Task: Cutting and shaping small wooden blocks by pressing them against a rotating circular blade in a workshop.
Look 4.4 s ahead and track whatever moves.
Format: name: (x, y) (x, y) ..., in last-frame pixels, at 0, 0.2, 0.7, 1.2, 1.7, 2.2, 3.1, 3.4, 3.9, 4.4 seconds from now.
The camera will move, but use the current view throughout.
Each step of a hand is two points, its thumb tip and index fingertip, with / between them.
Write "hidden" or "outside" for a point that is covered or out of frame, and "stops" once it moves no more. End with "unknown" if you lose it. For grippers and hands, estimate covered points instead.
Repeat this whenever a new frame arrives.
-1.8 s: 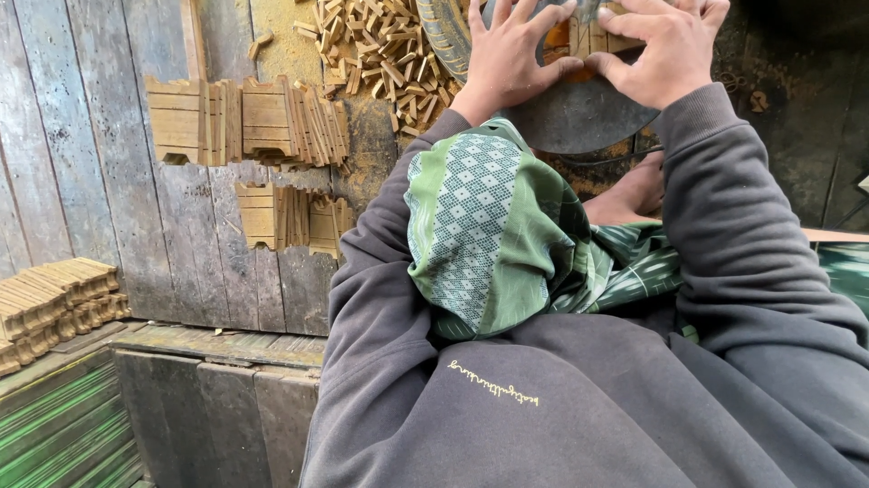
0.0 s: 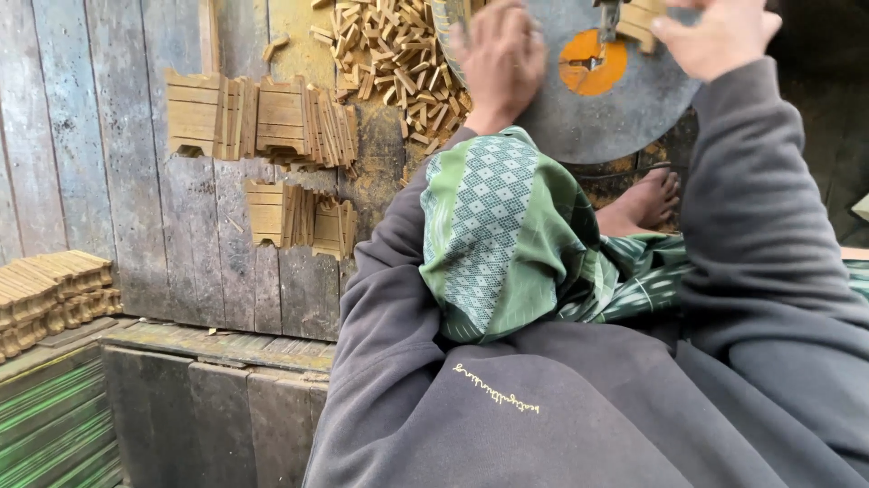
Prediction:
small grooved wooden block: (644, 19) (638, 73) (600, 95) (596, 93) (592, 90) (592, 88) (604, 74) (609, 64) (606, 55) (605, 53)
left hand: (534, 34)/(531, 28) (534, 54)/(534, 37) (573, 90)/(582, 70) (572, 86)/(579, 64) (568, 83)/(578, 59) (570, 80)/(576, 57) (575, 70)/(578, 60) (584, 77)/(587, 41) stops
right hand: (657, 21)/(676, 11) (638, 97)/(645, 88) (579, 121)/(606, 89) (575, 118)/(601, 90) (571, 113)/(596, 93) (571, 109)/(596, 90) (596, 100)/(607, 78) (596, 86)/(610, 68) (600, 74)/(609, 51) (600, 71)/(609, 49)

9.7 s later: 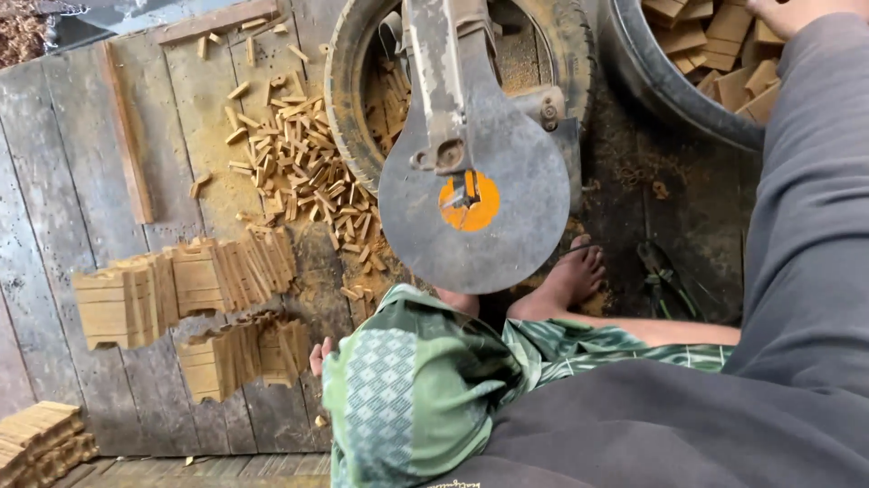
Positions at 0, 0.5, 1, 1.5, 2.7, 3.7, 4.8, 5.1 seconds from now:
wide grooved wooden block: hidden hidden hidden (491, 264) (458, 248) (457, 242) (469, 235) (476, 228)
left hand: (377, 292)/(353, 294) (371, 284)/(358, 280) (378, 246)/(374, 240) (458, 275)/(447, 245) (438, 249)/(436, 227) (436, 242)/(434, 219) (439, 250)/(441, 225) (454, 250)/(443, 219)

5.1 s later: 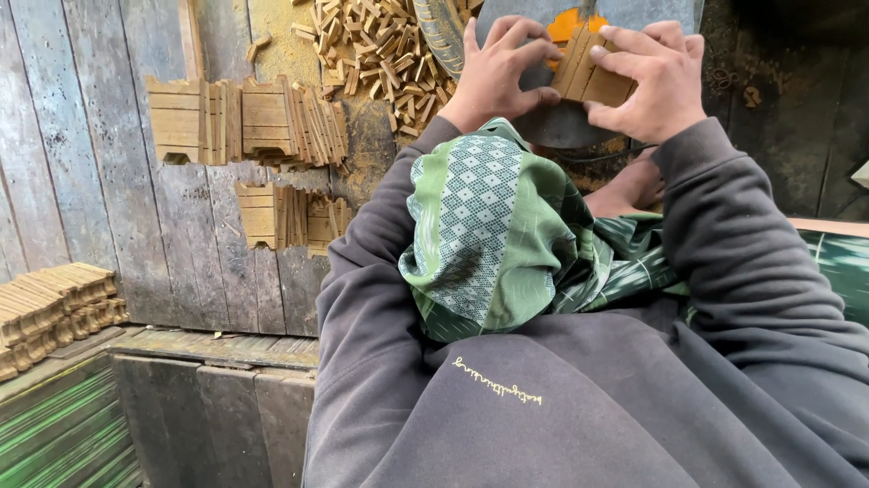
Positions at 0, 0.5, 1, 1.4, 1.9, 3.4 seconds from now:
wide grooved wooden block: (595, 68) (600, 60) (601, 55) (602, 54) (603, 50) (601, 41)
left hand: (560, 98)/(558, 57) (576, 99)/(572, 23) (581, 99)/(570, 22) (581, 94)/(569, 20) (583, 92)/(569, 16) (583, 79)/(565, 12)
right hand: (589, 109)/(593, 57) (584, 101)/(597, 48) (587, 93)/(601, 43) (590, 89)/(601, 38) (590, 87)/(602, 35) (589, 71)/(600, 21)

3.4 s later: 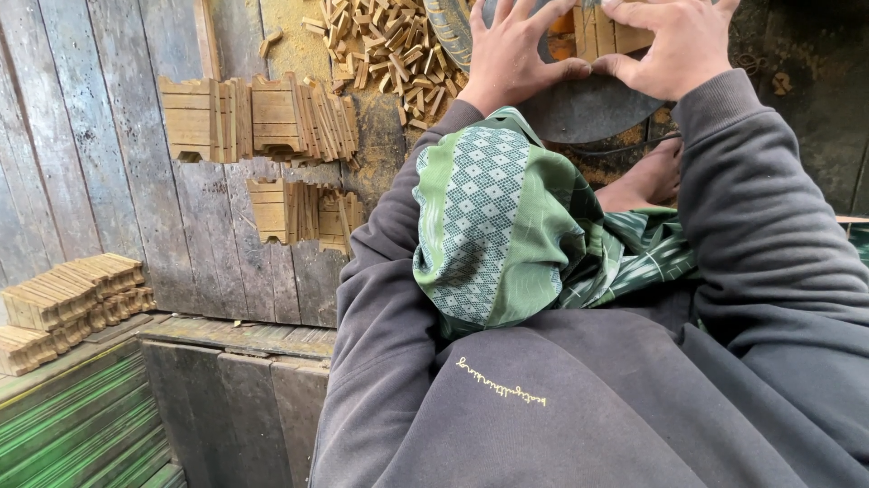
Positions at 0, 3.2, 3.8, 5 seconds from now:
wide grooved wooden block: (610, 27) hidden (601, 80) (588, 73)
left hand: (591, 67)/outside (514, 32)/(508, 30) (571, 88)/(574, 50) (556, 83)/(563, 49)

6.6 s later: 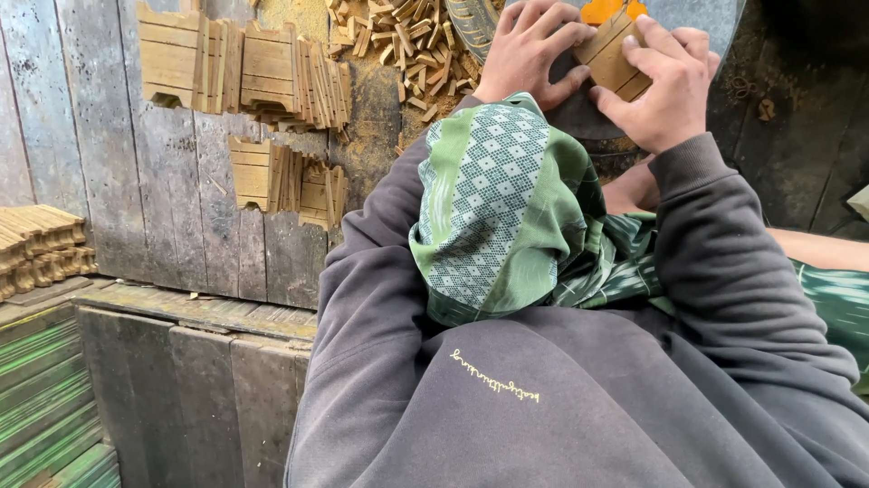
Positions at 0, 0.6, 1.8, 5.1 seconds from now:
wide grooved wooden block: (616, 57) (633, 44) (637, 30) outside
left hand: (586, 69)/(590, 35) (595, 68)/(600, 14) (603, 58)/outside (595, 8)/outside
right hand: (594, 92)/(626, 48) (624, 84)/(633, 37) (616, 65)/(636, 15) outside

